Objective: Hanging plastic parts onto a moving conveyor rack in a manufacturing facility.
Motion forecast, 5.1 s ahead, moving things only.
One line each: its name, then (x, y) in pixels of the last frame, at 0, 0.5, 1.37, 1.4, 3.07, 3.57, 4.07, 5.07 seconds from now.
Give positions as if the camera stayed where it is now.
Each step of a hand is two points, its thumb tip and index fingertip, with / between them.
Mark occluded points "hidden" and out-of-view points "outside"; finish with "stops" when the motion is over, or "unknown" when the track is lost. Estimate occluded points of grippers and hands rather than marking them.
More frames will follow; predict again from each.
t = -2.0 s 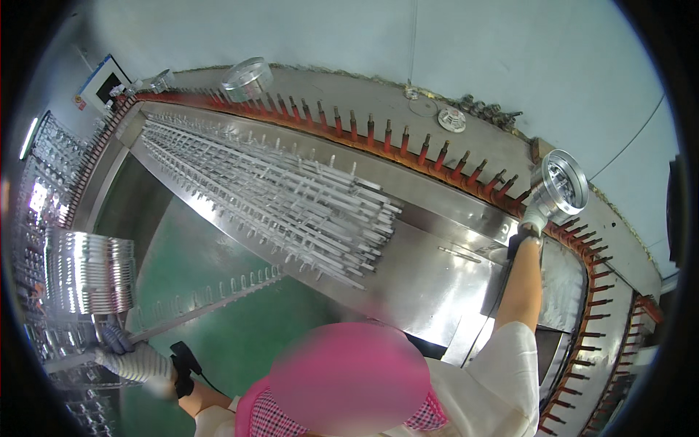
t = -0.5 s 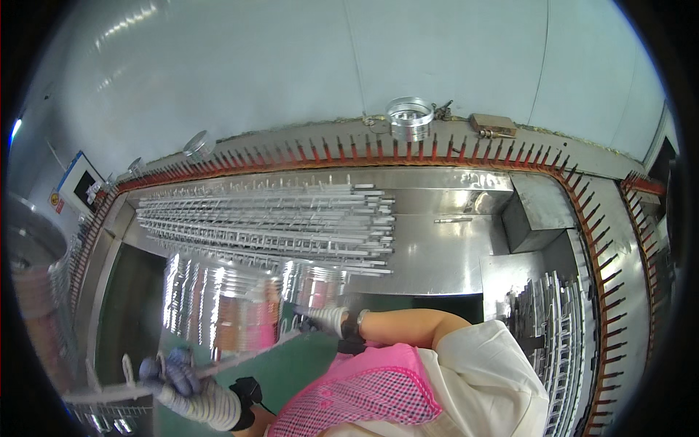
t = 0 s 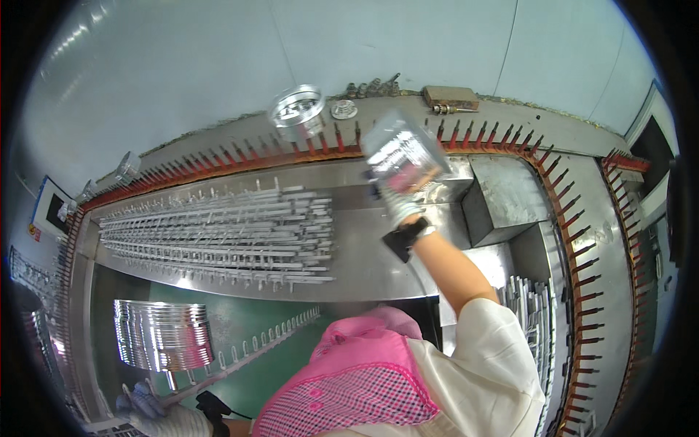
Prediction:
ribbed chrome cylindrical part: (404, 153) (576, 163) (510, 107) (508, 105) (151, 158) stops
ribbed chrome cylindrical part: (164, 334) (190, 272) (167, 303) (168, 303) (234, 294) (471, 151) (594, 191) (586, 150)
ribbed chrome cylindrical part: hidden hidden hidden hidden (96, 233) (119, 227) (111, 200) (126, 208)
long silver rack rod with hooks: (213, 378) (253, 341) (251, 356) (250, 356) (154, 375) (222, 337) (241, 310) (269, 299)
left hand: (127, 416)/(120, 392) (119, 366)/(120, 347) (109, 393)/(102, 386) (109, 395)/(103, 389) (181, 377)/(199, 370) (184, 328)/(212, 335) (183, 298)/(207, 315) (195, 290)/(210, 302)
right hand: (370, 182)/(393, 165) (556, 152)/(550, 154) (497, 139)/(500, 139) (494, 138)/(497, 137) (218, 337)/(224, 352) (433, 182)/(431, 176) (561, 185)/(562, 187) (550, 159)/(558, 157)

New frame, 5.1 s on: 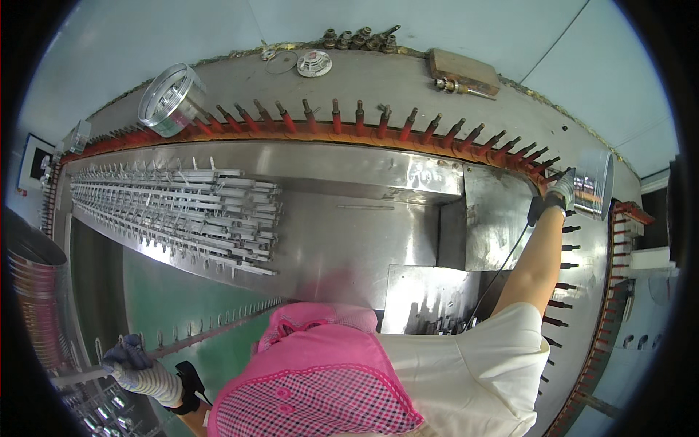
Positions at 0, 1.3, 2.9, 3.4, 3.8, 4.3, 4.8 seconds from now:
ribbed chrome cylindrical part: (592, 182) (490, 101) hidden (151, 134) stops
ribbed chrome cylindrical part: (38, 300) (68, 355) (109, 419) (527, 208) (571, 216) (586, 164) (555, 131)
long silver rack rod with hooks: (169, 349) (140, 394) (112, 371) (125, 358) (133, 355) (140, 349) (139, 356)
left hand: (106, 361)/(122, 358) (126, 400)/(137, 388) (136, 381)/(132, 359) (91, 354)/(102, 342) stops
right hand: (548, 174)/(558, 175) (451, 138)/(457, 139) (92, 414)/(83, 385) (498, 200)/(487, 197) (545, 199)/(544, 196) (564, 155)/(557, 156) (537, 135)/(532, 134)

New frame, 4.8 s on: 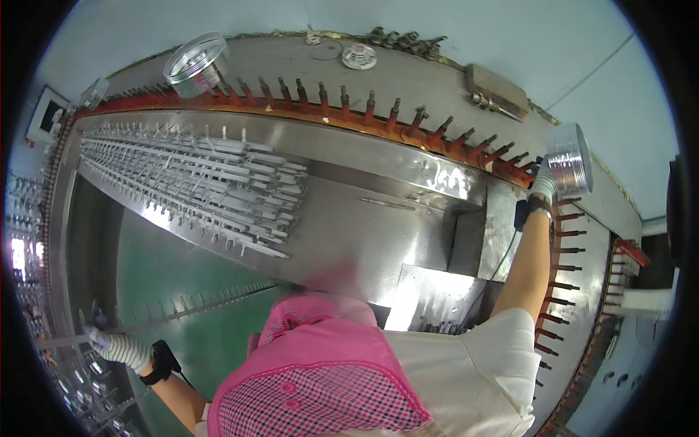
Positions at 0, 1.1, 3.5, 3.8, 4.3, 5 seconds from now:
ribbed chrome cylindrical part: (568, 160) (490, 109) hidden hidden hidden hidden
long silver rack rod with hooks: (137, 328) (120, 384) hidden hidden hidden hidden
left hand: (90, 324)/(93, 305) (99, 391)/(104, 377) (276, 365)/(298, 357) outside outside unknown
right hand: (551, 160)/(546, 159) (475, 136)/(482, 130) (185, 386)/(187, 384) (164, 383)/(166, 381) (150, 388)/(151, 383) (154, 403)/(156, 400)

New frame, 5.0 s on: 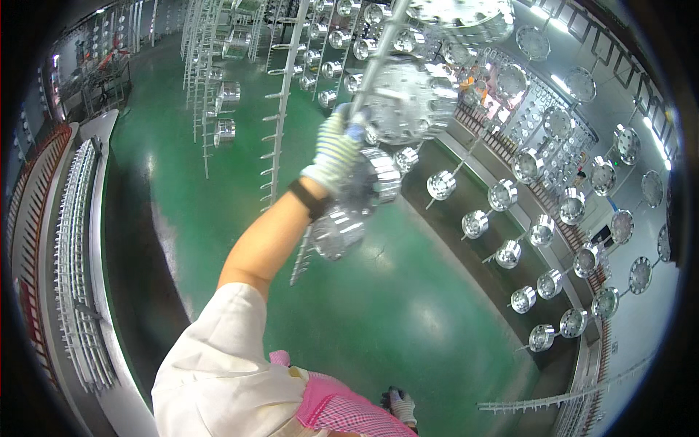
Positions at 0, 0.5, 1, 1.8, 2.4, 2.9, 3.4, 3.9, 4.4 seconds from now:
long silver rack rod with hooks: (355, 109) (438, 282) outside hidden hidden hidden hidden hidden hidden
ribbed chrome cylindrical part: (336, 232) (434, 367) outside outside hidden hidden hidden hidden hidden
ribbed chrome cylindrical part: (369, 178) (454, 335) outside hidden hidden hidden hidden hidden hidden
ribbed chrome cylindrical part: (406, 101) (505, 290) (575, 417) hidden hidden hidden hidden hidden hidden
left hand: (370, 114)/(365, 110) (444, 306)/(442, 303) outside/(540, 435) unknown
right hand: (391, 392)/(388, 390) (401, 428)/(396, 427) outside outside unknown

